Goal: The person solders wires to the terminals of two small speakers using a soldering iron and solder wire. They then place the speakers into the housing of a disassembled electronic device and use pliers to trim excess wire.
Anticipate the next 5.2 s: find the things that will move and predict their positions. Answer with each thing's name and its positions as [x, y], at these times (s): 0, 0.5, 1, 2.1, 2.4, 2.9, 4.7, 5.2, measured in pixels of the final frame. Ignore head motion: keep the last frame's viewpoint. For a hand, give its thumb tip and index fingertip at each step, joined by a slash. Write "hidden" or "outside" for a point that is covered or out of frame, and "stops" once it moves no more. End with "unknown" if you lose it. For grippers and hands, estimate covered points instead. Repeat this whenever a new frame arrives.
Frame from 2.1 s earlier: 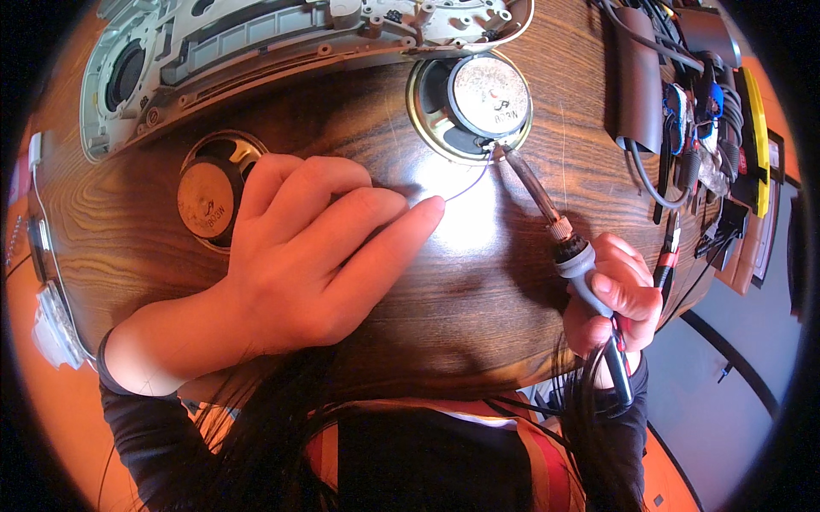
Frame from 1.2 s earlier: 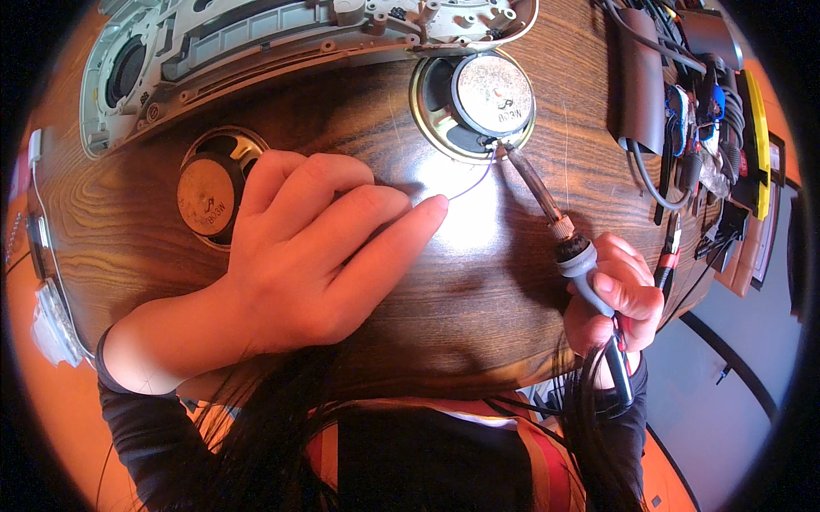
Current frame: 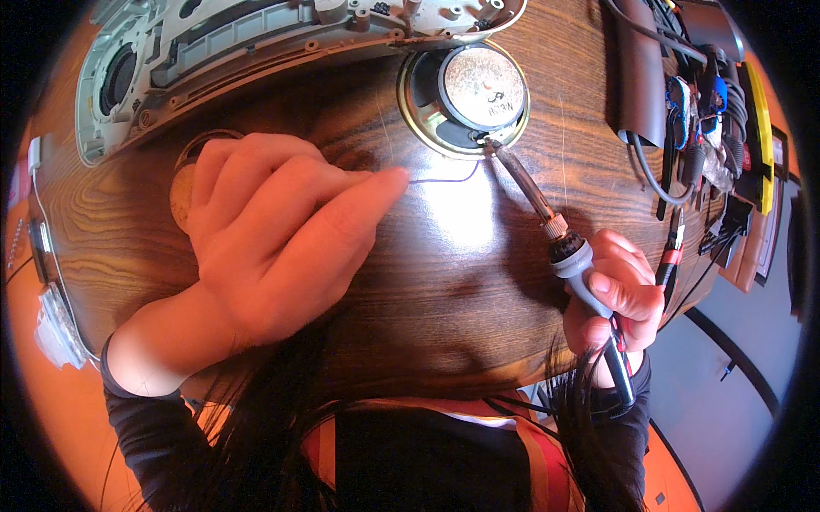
right hand: [568, 357]/[584, 283] [567, 348]/[586, 276] [571, 348]/[586, 279] [568, 332]/[590, 276] [571, 348]/[591, 276] [571, 361]/[591, 286] [577, 354]/[594, 277] [579, 351]/[594, 273]

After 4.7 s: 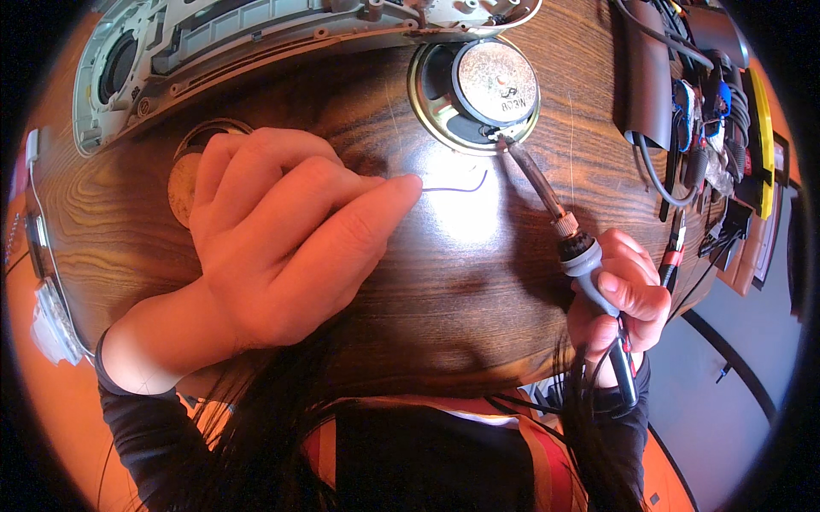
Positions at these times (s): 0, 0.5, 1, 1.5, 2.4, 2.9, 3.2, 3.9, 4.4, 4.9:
thin purple wire: [459, 189] [458, 189] [455, 169] [472, 152] stops
left hand: [352, 199]/[401, 175] [352, 199]/[401, 175] [342, 178]/[395, 154] [358, 158]/[419, 134] [352, 170]/[410, 142] [353, 172]/[412, 144] [354, 169]/[409, 143] [352, 170]/[414, 146] [352, 173]/[417, 146] [362, 164]/[407, 141]
right hand: [585, 353]/[601, 276] [587, 350]/[602, 272] [591, 327]/[604, 274] [589, 355]/[604, 279] [582, 355]/[601, 282] [585, 353]/[600, 273] [586, 352]/[601, 276] [587, 359]/[600, 280] [581, 361]/[598, 283] [586, 365]/[603, 287]

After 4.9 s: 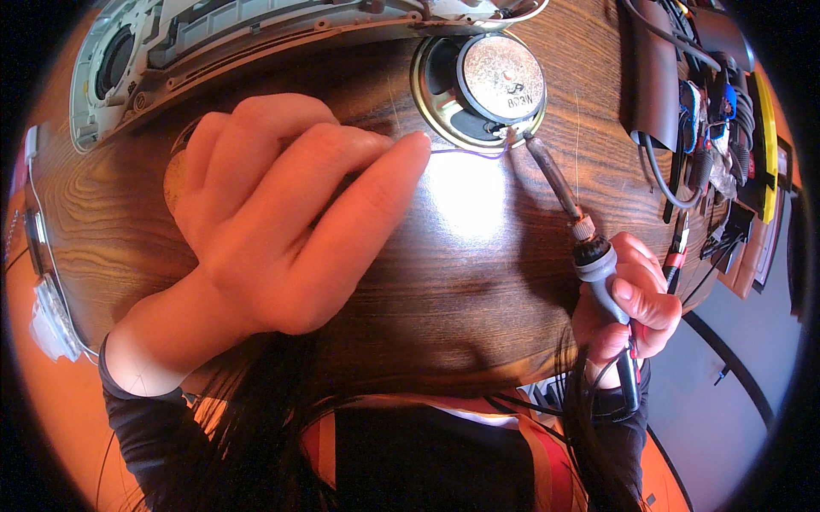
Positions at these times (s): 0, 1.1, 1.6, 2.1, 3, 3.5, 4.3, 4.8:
thin purple wire: [470, 152] [483, 176] [478, 153] [476, 152] [480, 159] stops
left hand: [360, 161]/[406, 137] [380, 189]/[438, 154] [381, 172]/[434, 130] [385, 163]/[436, 134] [405, 161]/[443, 144] [404, 160]/[446, 146] [406, 160]/[442, 146] [409, 164]/[442, 146]

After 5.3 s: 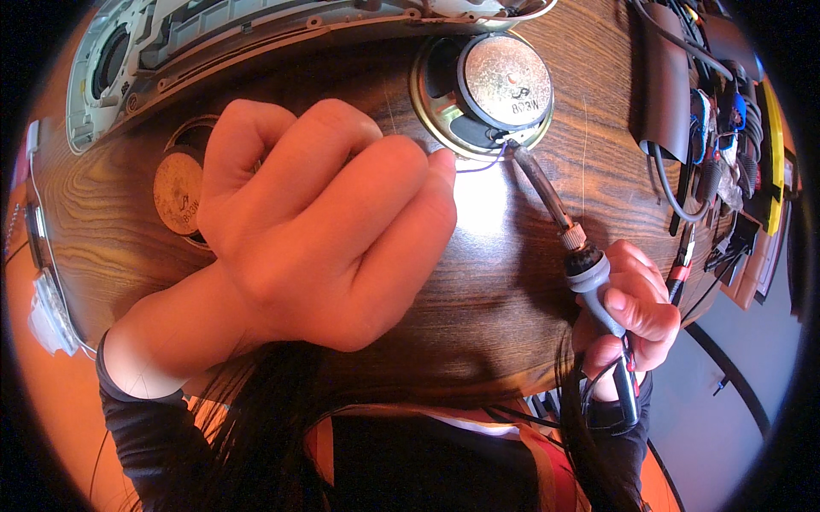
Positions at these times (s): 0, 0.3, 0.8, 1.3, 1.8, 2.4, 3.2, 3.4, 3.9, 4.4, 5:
right hand: [580, 379]/[602, 300] [581, 381]/[605, 298] [581, 380]/[605, 299] [587, 382]/[608, 300] [575, 382]/[602, 300] [578, 382]/[599, 301] [604, 374]/[604, 287] [586, 373]/[595, 291] [589, 375]/[591, 288] [589, 379]/[591, 293] [576, 382]/[602, 302]

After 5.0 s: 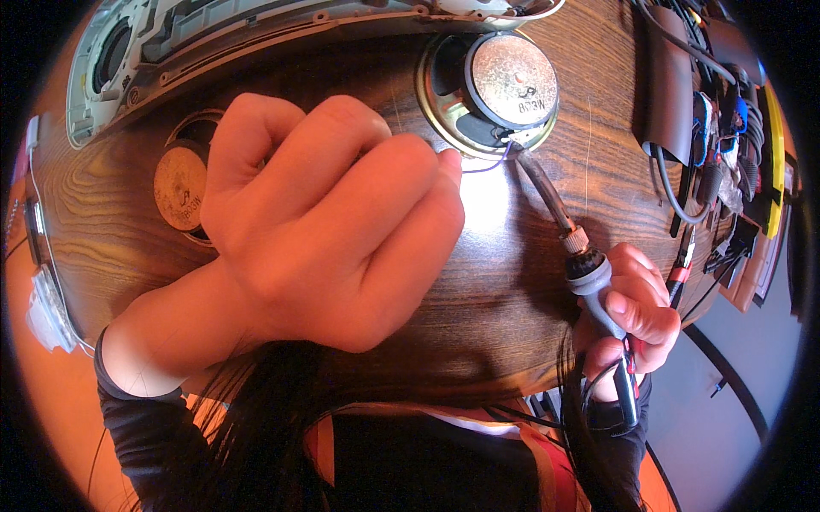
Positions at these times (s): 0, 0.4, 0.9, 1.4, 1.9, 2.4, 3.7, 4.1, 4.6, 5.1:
right hand: [578, 382]/[604, 302] [577, 383]/[605, 302] [583, 383]/[604, 305] [594, 379]/[605, 292] [595, 375]/[608, 289] [605, 377]/[620, 290] [585, 385]/[609, 305] [589, 379]/[601, 295] [597, 371]/[600, 289] [592, 379]/[593, 292]

